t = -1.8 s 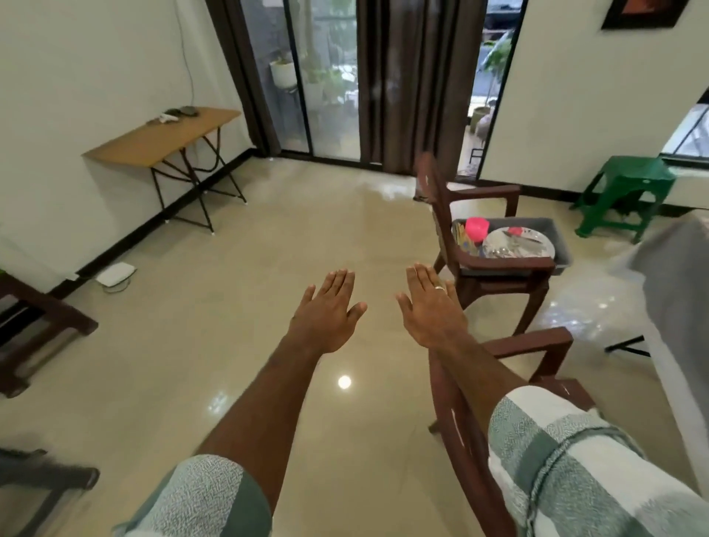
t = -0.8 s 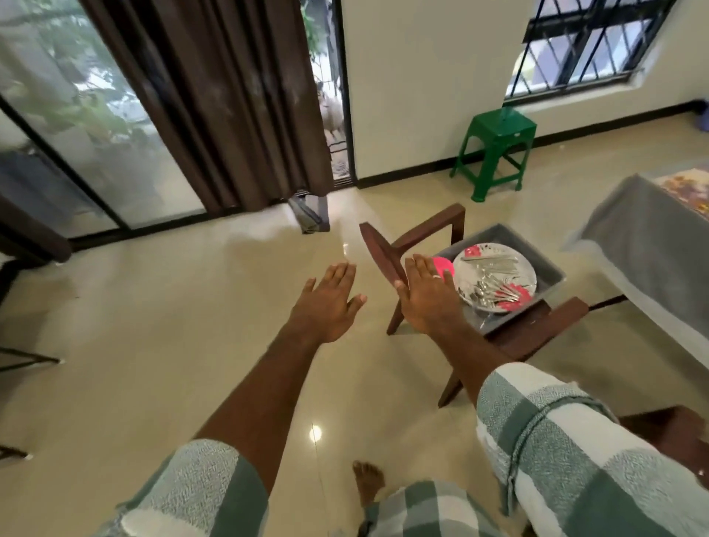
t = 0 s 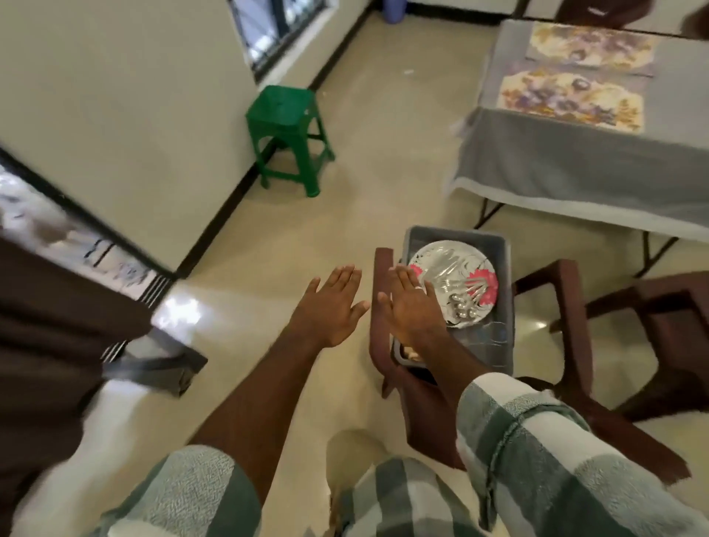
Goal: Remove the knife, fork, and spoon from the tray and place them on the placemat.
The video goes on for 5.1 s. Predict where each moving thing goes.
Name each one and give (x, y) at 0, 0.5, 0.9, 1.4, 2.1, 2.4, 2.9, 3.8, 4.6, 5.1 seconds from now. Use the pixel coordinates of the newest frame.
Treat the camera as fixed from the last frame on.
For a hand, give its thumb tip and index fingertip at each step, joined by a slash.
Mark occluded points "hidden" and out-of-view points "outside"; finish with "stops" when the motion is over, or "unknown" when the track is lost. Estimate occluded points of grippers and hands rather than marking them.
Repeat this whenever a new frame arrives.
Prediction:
steel table knife: hidden hidden hidden hidden (431, 266) (430, 269) (433, 263) (481, 263) (486, 259) (493, 245)
steel spoon: hidden hidden hidden hidden hidden hidden hidden hidden (477, 278) (490, 249)
left hand: (364, 297)/(355, 266) (379, 219)/(389, 203) (403, 206)/(423, 202) (435, 222)/(451, 229) (440, 247)/(442, 252) (437, 253)/(438, 257) (440, 246)/(441, 255) (482, 252)/(482, 260) (478, 249)/(471, 253) (482, 241)/(478, 243)
right hand: (385, 292)/(393, 268) (388, 215)/(406, 221) (407, 227)/(424, 233) (424, 245)/(429, 248) (423, 254)/(427, 258) (421, 258)/(423, 257) (427, 283)/(433, 287) (448, 303)/(452, 297) (473, 288)/(470, 284) (465, 282)/(468, 284)

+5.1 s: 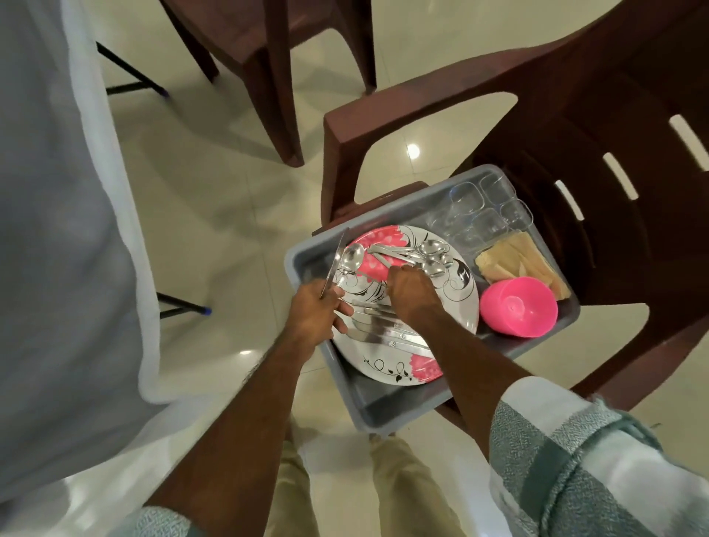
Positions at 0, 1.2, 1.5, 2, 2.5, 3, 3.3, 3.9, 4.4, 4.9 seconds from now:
steel table knife: (331, 270) outside outside outside outside outside outside outside outside outside
steel spoon: (345, 272) outside outside outside outside outside outside outside outside outside
steel fork: (377, 279) outside outside outside outside outside outside outside outside outside
left hand: (335, 292)/(341, 297) outside outside outside outside outside outside outside outside outside
right hand: (396, 283)/(393, 277) outside outside outside outside outside outside outside outside outside

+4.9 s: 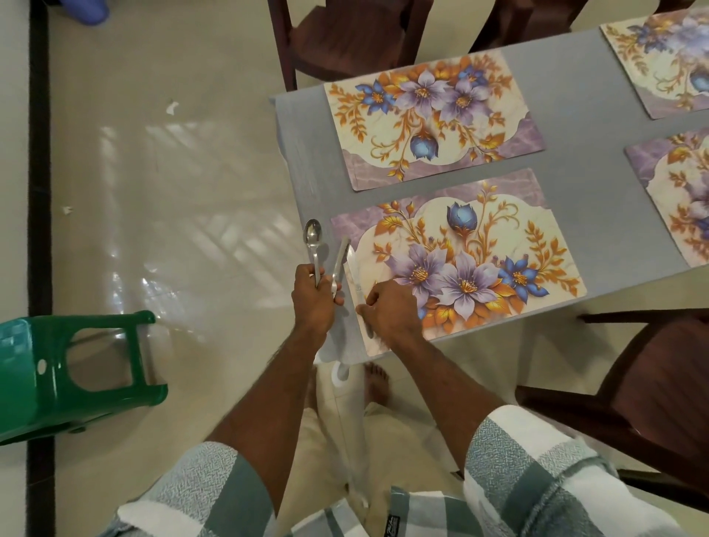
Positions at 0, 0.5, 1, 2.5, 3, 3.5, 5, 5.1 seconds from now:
steel table knife: (359, 297) (363, 281) stops
steel spoon: (316, 252) (364, 242) (545, 218) (527, 232) (545, 237) (538, 236) (530, 223) (526, 225)
steel fork: (339, 267) (369, 266) (473, 223) (675, 200) outside (708, 191) (695, 170) (695, 170)
left hand: (324, 276)/(323, 274) (358, 266)/(359, 267) (401, 258)/(411, 253) (483, 242)/(491, 235) (540, 218)/(522, 188) (527, 234)/(513, 213) (509, 236)/(501, 231) (504, 237)/(497, 232)
right hand: (359, 303)/(371, 302) (379, 236)/(385, 241) (541, 219)/(528, 221) (527, 241)/(535, 242) (557, 248)/(550, 247) (555, 247)/(560, 251) (532, 239)/(527, 242) (521, 243)/(517, 250)

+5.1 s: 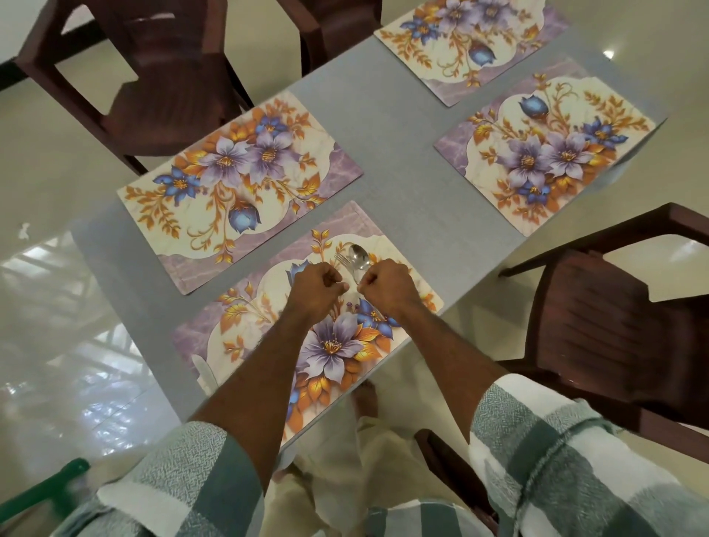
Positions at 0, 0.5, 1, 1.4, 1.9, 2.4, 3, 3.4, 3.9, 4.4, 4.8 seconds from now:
steel spoon: (363, 264) (379, 264) (386, 258) stops
steel fork: (351, 271) (351, 271) (360, 281) (361, 274) (350, 292) (365, 286) stops
left hand: (344, 287)/(337, 284) (355, 288)/(343, 272) (343, 288)/(332, 279) (338, 297)/(334, 287) (317, 330)/(313, 316) outside outside outside outside outside outside
right hand: (365, 284)/(366, 291) (390, 272)/(391, 271) (359, 295)/(365, 292) (388, 280)/(383, 277) (384, 316)/(384, 305) outside outside outside outside outside outside

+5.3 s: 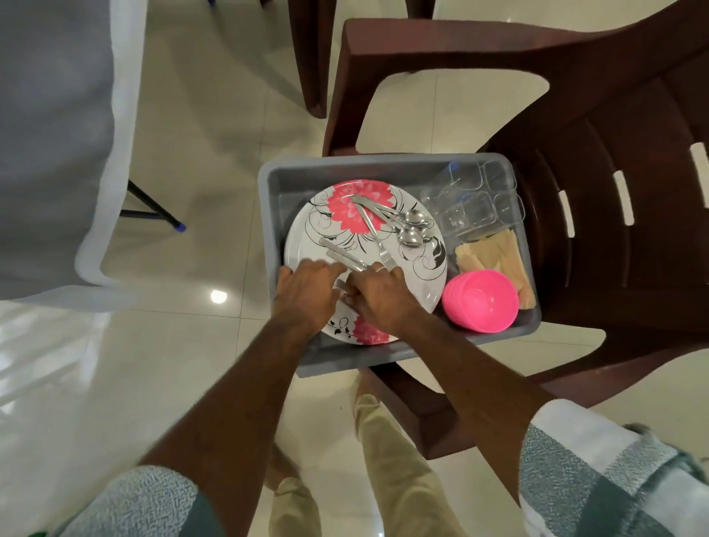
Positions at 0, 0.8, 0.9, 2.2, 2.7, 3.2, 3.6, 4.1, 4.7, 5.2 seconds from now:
steel table knife: (346, 287) (332, 240) (334, 239) (363, 227) (278, 208) hidden hidden hidden hidden hidden
steel fork: (354, 259) (362, 257) (361, 258) (358, 239) (307, 227) outside hidden hidden hidden outside
steel spoon: hidden hidden hidden (395, 226) (393, 221) outside outside outside outside outside
left hand: (337, 284)/(344, 270) (314, 268)/(323, 272) (317, 259)/(323, 264) (334, 260)/(345, 264) (295, 246)/(297, 256) outside unknown
right hand: (346, 292)/(351, 294) (383, 274)/(388, 258) (387, 276)/(383, 258) (405, 234)/(418, 249) (432, 236)/(433, 230) outside outside outside outside outside

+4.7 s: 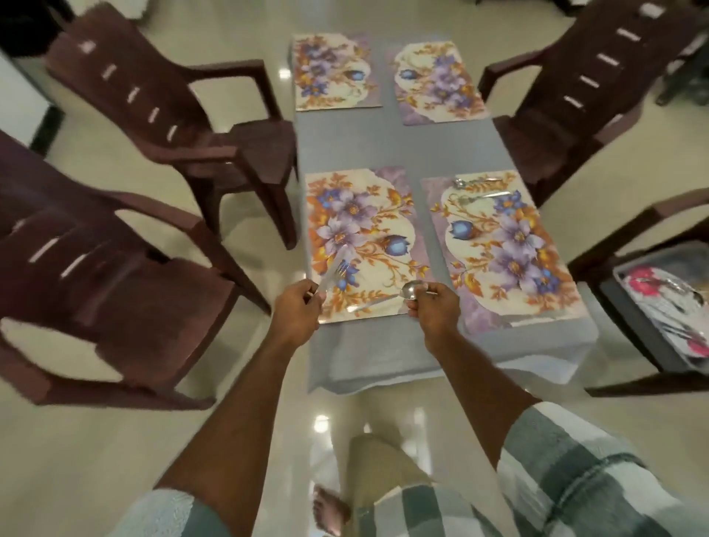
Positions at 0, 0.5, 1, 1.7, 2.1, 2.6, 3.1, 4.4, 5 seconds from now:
steel table knife: (327, 277) (321, 214) (345, 198) (383, 250) (383, 257) (381, 255) (378, 261) (363, 214) (349, 190)
steel fork: (335, 279) (327, 214) (339, 197) (377, 249) (371, 254) (372, 254) (368, 282) (342, 259) (342, 259)
steel spoon: (388, 298) (353, 227) (355, 221) (363, 291) (362, 296) (357, 287) (344, 269) stops
left hand: (320, 294)/(320, 303) (301, 230)/(305, 233) (322, 206)/(326, 211) (365, 254)/(361, 256) (367, 260)/(362, 263) (368, 261)/(364, 262) (364, 267)/(361, 267) (363, 202)/(368, 206) (330, 183)/(336, 183)
right hand: (418, 289)/(417, 289) (386, 238)/(386, 238) (386, 239)/(382, 236) (398, 305)/(402, 306) (395, 307)/(401, 312) (400, 298)/(400, 303) (373, 288)/(369, 289) (365, 228)/(359, 227) (333, 203)/(334, 199)

